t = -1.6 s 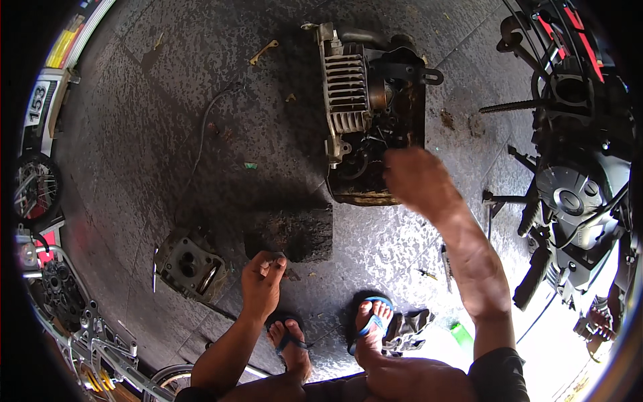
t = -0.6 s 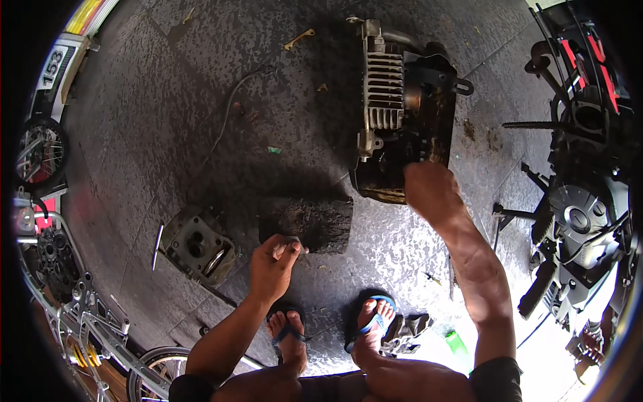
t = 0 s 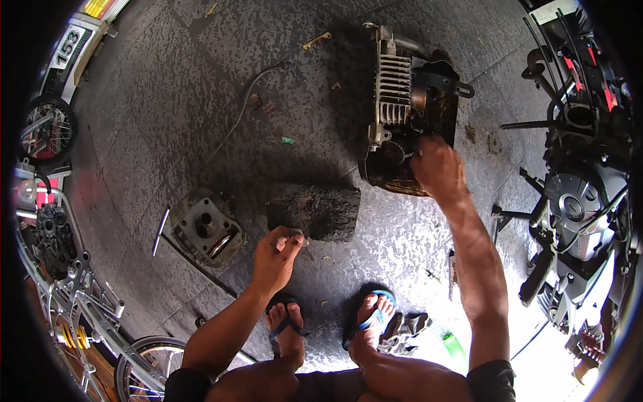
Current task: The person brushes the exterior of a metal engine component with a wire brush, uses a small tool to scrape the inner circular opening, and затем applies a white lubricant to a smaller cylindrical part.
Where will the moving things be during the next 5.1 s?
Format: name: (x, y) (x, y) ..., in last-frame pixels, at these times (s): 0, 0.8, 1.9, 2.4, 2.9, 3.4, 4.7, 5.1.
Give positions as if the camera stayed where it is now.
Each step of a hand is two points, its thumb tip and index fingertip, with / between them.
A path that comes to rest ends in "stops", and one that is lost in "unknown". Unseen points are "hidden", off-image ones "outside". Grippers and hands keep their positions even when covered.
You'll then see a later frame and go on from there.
flat metal scraper blade: hidden hidden (395, 268) (404, 255) (372, 270) (360, 275) (369, 257) (351, 267)
engine valve with round head: (295, 238) (288, 240) (368, 236) (347, 258) (353, 282) (321, 301) (345, 285) (345, 288)
left hand: (304, 235)/(301, 243) (301, 234)/(297, 247) (373, 253)/(356, 251) (337, 249)/(341, 254) (332, 277)/(343, 279) (328, 314)/(329, 294) (352, 301)/(349, 272) (352, 300)/(351, 263)
right hand: (425, 154)/(426, 153) (421, 192)/(426, 189) (393, 276)/(389, 274) (402, 268)/(388, 267) (372, 283)/(359, 272) (364, 285)/(348, 285) (378, 277)/(364, 252) (363, 285)/(348, 266)

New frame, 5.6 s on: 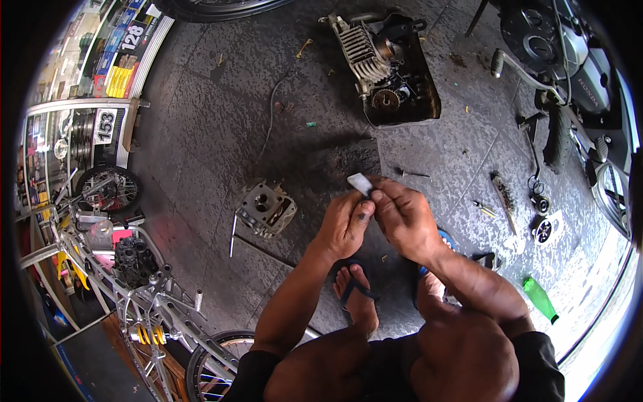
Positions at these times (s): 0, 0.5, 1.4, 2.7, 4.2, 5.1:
flat metal scraper blade: (361, 185) (371, 182) (382, 175) (370, 187) (381, 181) (369, 194)
engine valve with round head: (365, 199) (370, 203) (367, 208) (366, 211) (367, 209) (374, 211)
left hand: (373, 201)/(373, 202) (378, 214)/(379, 194) (375, 217)/(373, 212) (369, 223)/(375, 204) (372, 220)/(373, 213) (379, 223)/(378, 210)
right hand: (379, 194)/(367, 183) (386, 193)/(374, 177) (397, 193)/(389, 174) (387, 200)/(374, 181) (393, 203)/(379, 182) (385, 210)/(376, 188)

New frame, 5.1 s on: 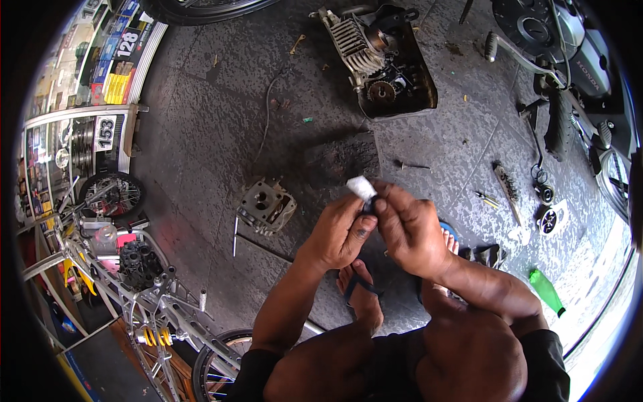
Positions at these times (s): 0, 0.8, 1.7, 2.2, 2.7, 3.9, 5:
flat metal scraper blade: (363, 189) (367, 173) (348, 202) (359, 178) (383, 166) (356, 189) (364, 213)
engine valve with round head: (369, 206) (353, 208) (361, 212) (352, 208) (345, 212) (357, 207) (353, 209)
left hand: (374, 218)/(373, 204) (361, 224)/(359, 201) (370, 221)/(367, 211) (354, 226)/(357, 205) (349, 235)/(352, 212) (365, 218)/(364, 202) (364, 217)/(359, 203)
right hand: (379, 205)/(369, 182) (390, 185)/(377, 164) (375, 218)/(360, 189) (379, 198)/(367, 186) (397, 179)/(397, 174) (377, 197)/(375, 198) (372, 221)/(371, 210)

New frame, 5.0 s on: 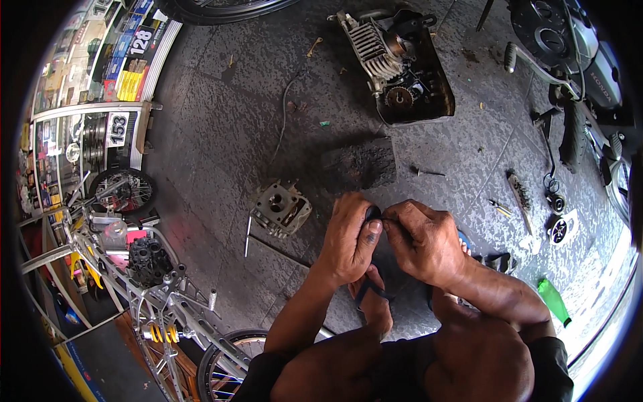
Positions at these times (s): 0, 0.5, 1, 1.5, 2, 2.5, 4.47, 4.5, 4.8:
flat metal scraper blade: (383, 218) (391, 210) (384, 224) (392, 219) (386, 232) (391, 211) stops
left hand: (383, 223)/(377, 209) (374, 228)/(374, 212) (384, 229)/(378, 220) (373, 236)/(376, 219) (384, 238)/(379, 223) (368, 228)/(381, 216) (378, 225)/(377, 213) (378, 225)/(378, 213) (377, 219)/(380, 208)
right hand: (390, 227)/(390, 216) (403, 218)/(405, 210) (392, 235)/(397, 228) (402, 224)/(406, 218) (391, 243)/(395, 232) (400, 215)/(403, 210) (397, 219)/(402, 224) (398, 219)/(402, 224) (394, 221)/(399, 228)

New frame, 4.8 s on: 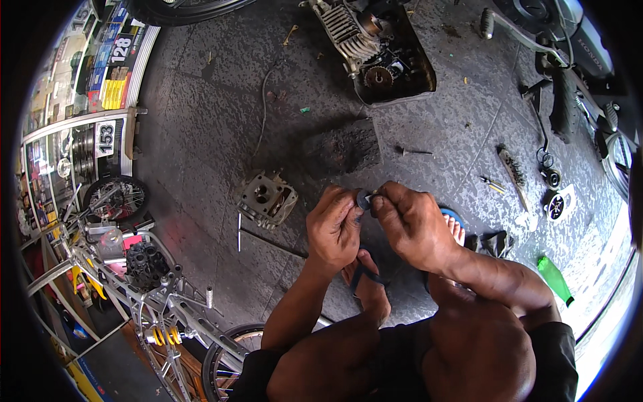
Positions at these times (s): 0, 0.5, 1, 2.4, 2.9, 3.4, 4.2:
flat metal scraper blade: (372, 197) (372, 191) (371, 197) (365, 198) (376, 193) (362, 209) (370, 203)
engine valve with round head: (364, 199) (358, 196) (362, 202) (356, 199) (343, 201) (343, 213) (357, 211)
left hand: (359, 203)/(361, 192) (354, 201)/(359, 187) (361, 205)/(362, 193) (354, 199)/(354, 187) (353, 208)/(353, 190) (359, 228)/(351, 204) (361, 223)/(360, 203)

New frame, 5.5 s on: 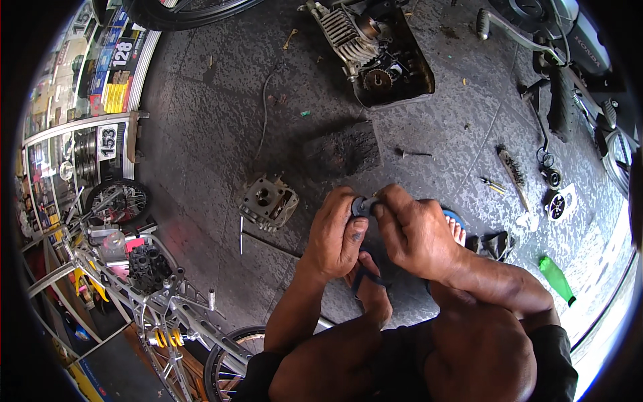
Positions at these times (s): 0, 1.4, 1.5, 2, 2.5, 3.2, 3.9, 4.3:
flat metal scraper blade: (373, 202) (371, 206) (367, 208) (368, 207) (364, 210) (372, 203) (392, 172) (397, 153)
engine valve with round head: (361, 207) (360, 211) (356, 212) (346, 216) (346, 217) (350, 203) (375, 185) hidden
left hand: (369, 222)/(368, 203) (372, 224)/(361, 204) (370, 225)/(360, 203) (344, 232)/(353, 208) (345, 233)/(354, 208) (349, 216)/(363, 201) (376, 210)/(364, 196) (365, 173)/(357, 169)
right hand: (379, 215)/(384, 207) (374, 218)/(380, 214) (373, 217)/(378, 214) (377, 213)/(376, 208) (373, 215)/(374, 211) (373, 215)/(374, 202) (381, 172)/(392, 187) (396, 160)/(400, 162)

